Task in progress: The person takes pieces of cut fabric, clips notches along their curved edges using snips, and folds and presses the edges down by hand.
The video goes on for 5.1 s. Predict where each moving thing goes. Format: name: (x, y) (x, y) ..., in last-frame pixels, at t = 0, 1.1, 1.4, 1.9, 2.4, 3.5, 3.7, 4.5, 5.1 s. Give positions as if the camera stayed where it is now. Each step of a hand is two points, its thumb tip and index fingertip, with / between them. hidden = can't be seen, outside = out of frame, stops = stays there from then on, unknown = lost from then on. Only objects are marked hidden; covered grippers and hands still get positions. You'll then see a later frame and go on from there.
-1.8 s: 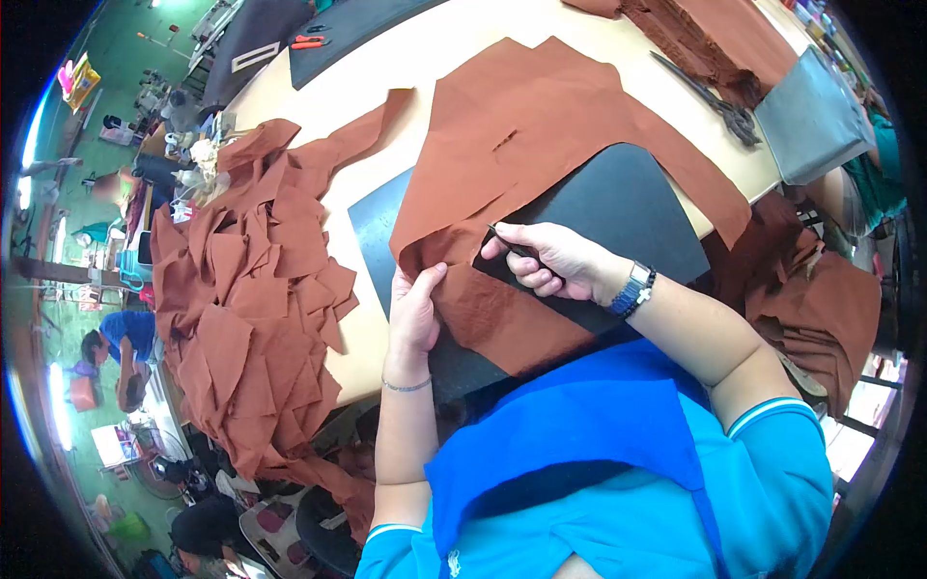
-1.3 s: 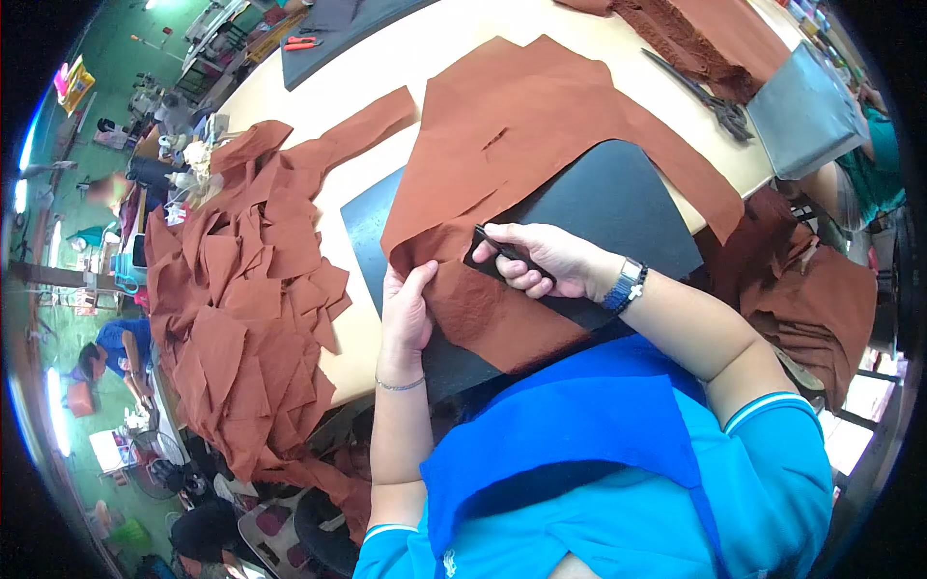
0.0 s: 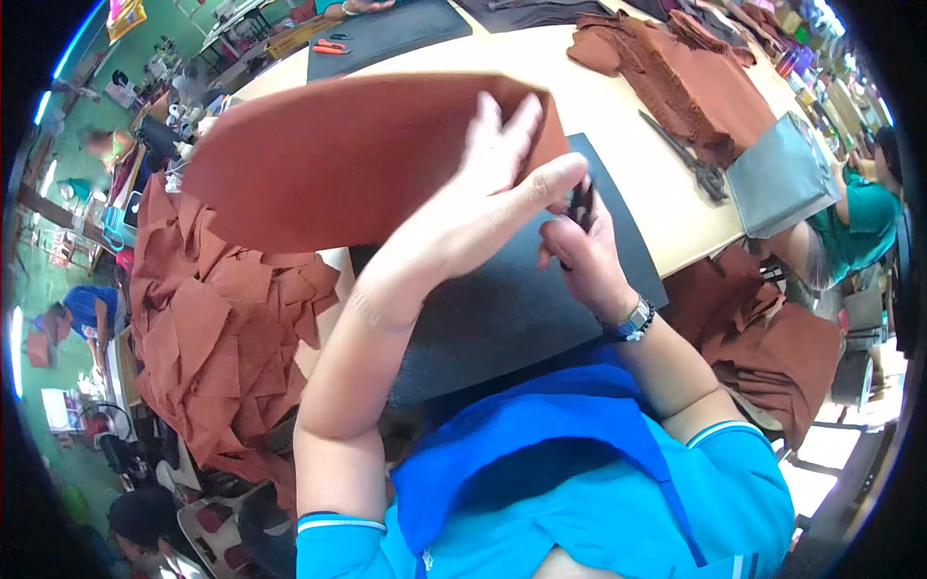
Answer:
rust-brown cut fabric panel: (377, 159) (494, 160) (484, 143) (515, 137) (515, 139) (478, 153) (466, 166) (460, 151) (448, 153)
small black thread snips: (581, 203) (679, 174) (695, 146) (527, 194) (547, 210) (514, 282) (537, 196) (535, 179) (526, 191)
left hand: (509, 165)/(491, 131) (379, 195)/(356, 181) (332, 169)/(349, 168) (453, 177)/(465, 177) (420, 206)/(496, 219) (469, 223)/(478, 210) (451, 226)/(455, 210) (457, 228)/(451, 208) (443, 228)/(433, 204)
right hand: (546, 215)/(546, 162) (651, 173)/(659, 173) (676, 146)/(686, 136) (507, 228)/(518, 181) (524, 212)/(533, 203) (493, 283)/(501, 266) (499, 214)/(515, 212) (498, 191)/(514, 188) (494, 204)/(503, 200)

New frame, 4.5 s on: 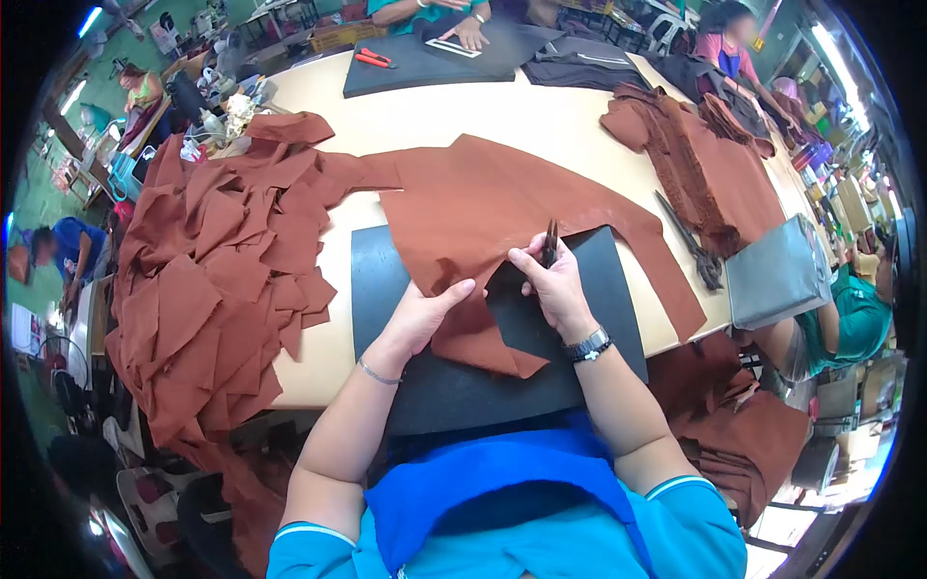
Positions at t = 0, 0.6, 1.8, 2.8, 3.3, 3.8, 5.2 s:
rust-brown cut fabric panel: (485, 203) (473, 202) (482, 201) (485, 200) (481, 222) (492, 224) (504, 222)
small black thread snips: (550, 246) (540, 256) (507, 291) (517, 274) (500, 270) (538, 311) (578, 269)
left hand: (467, 278)/(463, 256) (453, 275)/(445, 247) (458, 278)/(452, 249) (459, 280)/(453, 251) (358, 342)/(320, 300) (520, 270)/(519, 253) (520, 274)/(518, 271)
right hand: (513, 251)/(528, 250) (506, 263)/(515, 259) (502, 265)/(494, 293) (517, 253)/(501, 278) (490, 283)/(506, 262) (527, 317)/(534, 305) (580, 252)/(562, 268)

